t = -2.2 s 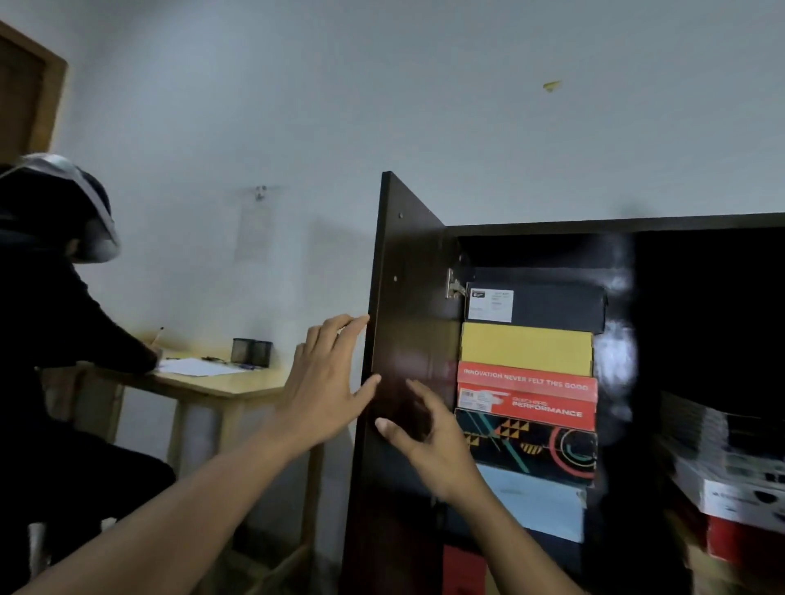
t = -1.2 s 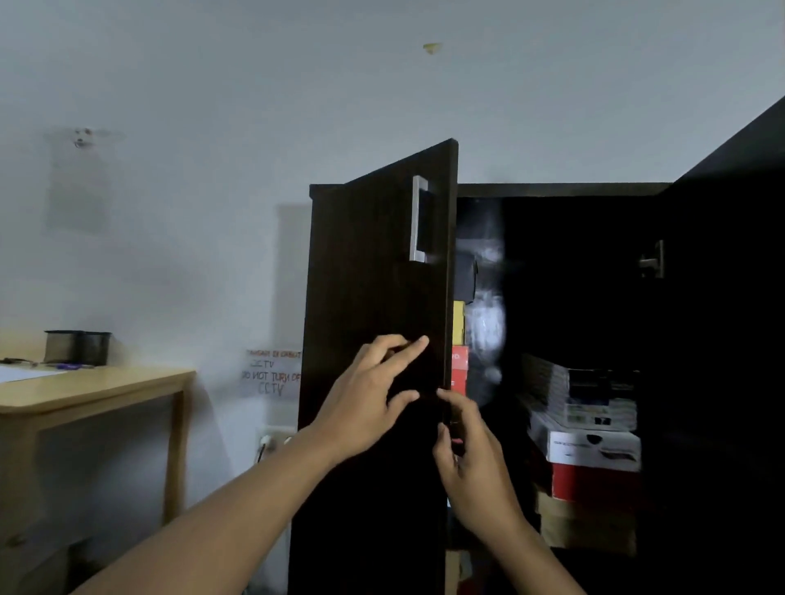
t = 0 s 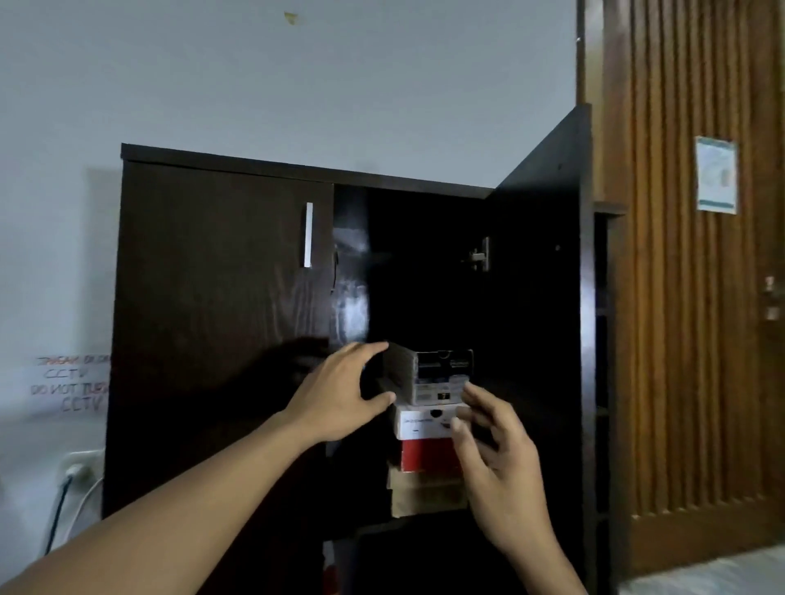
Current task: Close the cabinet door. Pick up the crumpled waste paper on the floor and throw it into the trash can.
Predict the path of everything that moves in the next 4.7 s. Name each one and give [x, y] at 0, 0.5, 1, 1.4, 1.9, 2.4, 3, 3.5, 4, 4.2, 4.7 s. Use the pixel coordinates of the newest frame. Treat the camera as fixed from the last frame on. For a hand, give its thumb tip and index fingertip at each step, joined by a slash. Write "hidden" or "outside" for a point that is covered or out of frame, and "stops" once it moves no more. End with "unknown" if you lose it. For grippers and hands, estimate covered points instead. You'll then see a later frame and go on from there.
dark wooden cabinet door: [540, 393] [551, 422] [469, 432] [422, 419] [416, 408] [416, 414] outside stops
left hand: [396, 392]/[388, 336] [611, 412]/[592, 311] [468, 381]/[457, 296] [363, 393]/[350, 314] [340, 408]/[334, 337] [320, 446]/[325, 370] outside outside outside outside outside
right hand: [454, 422]/[462, 386] [613, 426]/[592, 426] [455, 441]/[460, 410] [361, 431]/[394, 377] [374, 440]/[380, 377] [371, 456]/[382, 382] outside outside outside outside outside

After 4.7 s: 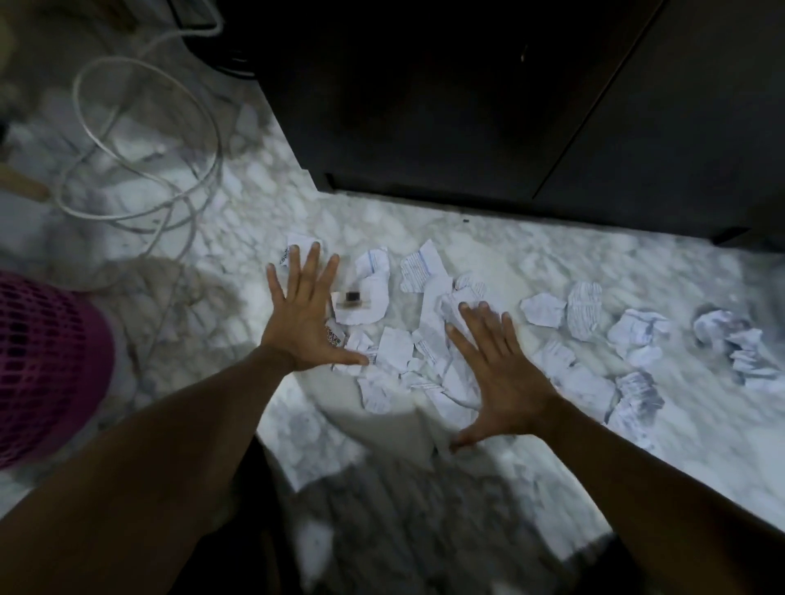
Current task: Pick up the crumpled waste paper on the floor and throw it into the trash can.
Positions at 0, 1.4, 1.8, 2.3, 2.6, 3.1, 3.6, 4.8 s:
handful of white paper scraps: [353, 313] [384, 335] stops
handful of white paper scraps: [448, 331] [444, 338] [443, 336] [438, 334] [438, 332] [436, 329] [437, 335] [422, 321]
left hand: [372, 357]/[337, 258] [394, 333]/[383, 331] [391, 347]/[405, 322] [404, 360]/[405, 319] [400, 355]/[406, 317] [409, 408]/[401, 310] [415, 394]/[407, 310] [399, 346]/[392, 315]
right hand: [443, 446]/[447, 321] [439, 348]/[429, 319] [438, 405]/[417, 347] [432, 364]/[431, 331] [409, 360]/[435, 333] [429, 337]/[434, 306] [418, 365]/[422, 299] [405, 342]/[413, 294]

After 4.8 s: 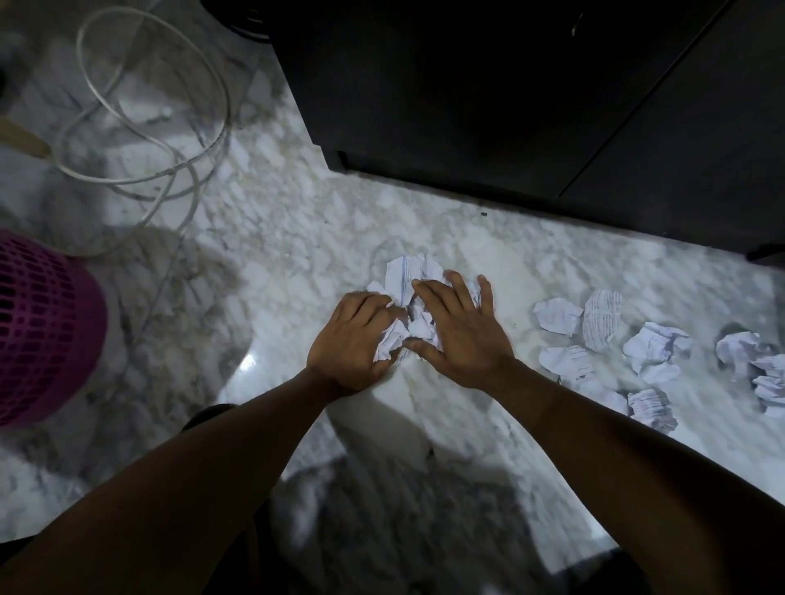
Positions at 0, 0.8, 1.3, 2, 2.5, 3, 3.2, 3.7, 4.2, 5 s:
handful of white paper scraps: [384, 329] [389, 332] [384, 338] [387, 345] [393, 297] [400, 300] [396, 295] [465, 249] hidden outside
handful of white paper scraps: [427, 313] [429, 323] [431, 334] [430, 338] [439, 333] [444, 329] [455, 310] [613, 248] hidden outside
left hand: [400, 339]/[396, 305] [394, 337]/[397, 294] [406, 343]/[383, 333] [410, 356]/[396, 321] [402, 293]/[401, 277] [404, 287]/[401, 290] [397, 285]/[396, 291] [479, 245]/[480, 250] unknown
right hand: [407, 335]/[420, 285] [429, 335]/[425, 284] [401, 346]/[434, 321] [420, 342]/[428, 322] [441, 333]/[442, 327] [445, 321]/[446, 320] [453, 303]/[453, 303] [597, 245]/[595, 235] unknown

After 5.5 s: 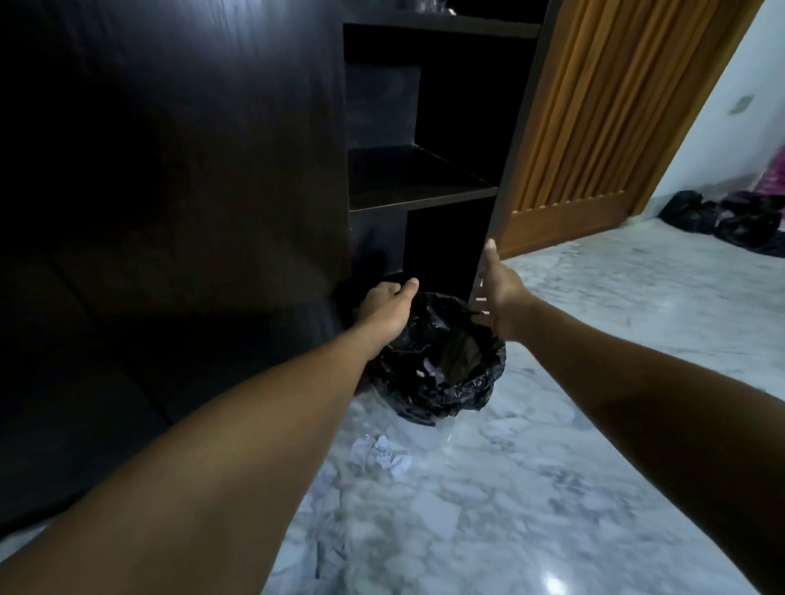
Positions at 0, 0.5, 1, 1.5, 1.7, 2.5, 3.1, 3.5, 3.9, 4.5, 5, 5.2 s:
handful of crumpled white paper: [307, 521] [307, 521] [307, 521] [296, 551] [299, 545] [299, 540] [295, 533] [297, 527] [293, 530] [296, 550] [294, 549] [293, 528]
handful of crumpled white paper: [380, 454] [380, 454] [380, 454] [341, 506] [340, 521] [338, 526] [338, 529] [329, 541] [332, 544] [341, 536] [346, 532] [345, 511]
left hand: [415, 277]/[415, 300] [255, 486]/[230, 454] [306, 552]/[279, 473] outside/[297, 482] outside/[306, 490] [315, 582]/[311, 510] [313, 541]/[294, 532] [303, 535]/[291, 529] [282, 538]/[294, 530] [301, 532]/[290, 529] [299, 529]/[292, 534] [297, 510]/[291, 521]
right hand: [486, 237]/[467, 274] [344, 437]/[370, 464] [359, 508]/[369, 444] outside/[323, 488] outside/[319, 505] [328, 594]/[320, 484] [318, 541]/[323, 501] [324, 535]/[312, 508] [330, 533]/[316, 513] [324, 525]/[326, 520] [340, 523]/[332, 514] [336, 507]/[330, 502]

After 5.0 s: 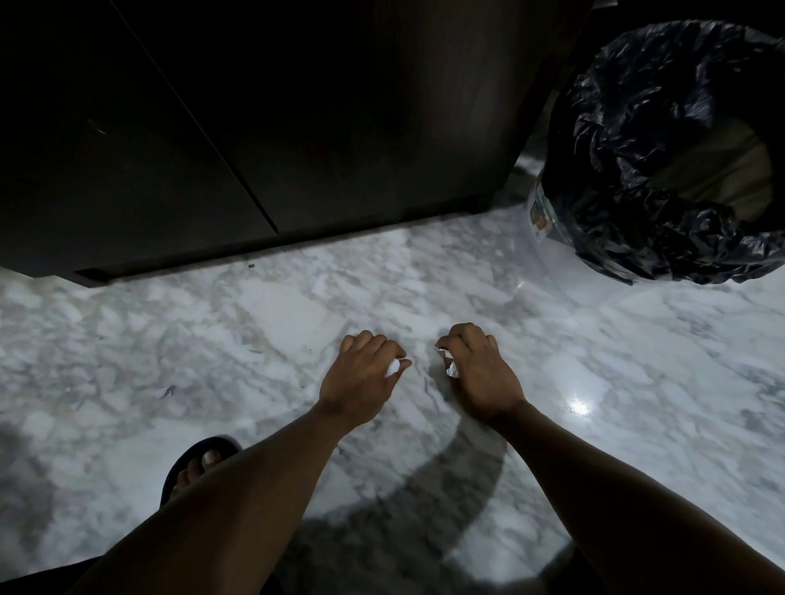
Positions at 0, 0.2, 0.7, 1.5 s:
handful of crumpled white paper: [392, 366] [393, 347] [431, 240] outside
handful of crumpled white paper: [449, 363] [451, 344] [538, 219] outside
left hand: [406, 357]/[396, 358] [406, 338]/[397, 346] [448, 232]/[445, 229] outside/[741, 18]
right hand: [451, 361]/[442, 349] [449, 344]/[442, 337] [526, 211]/[516, 204] outside

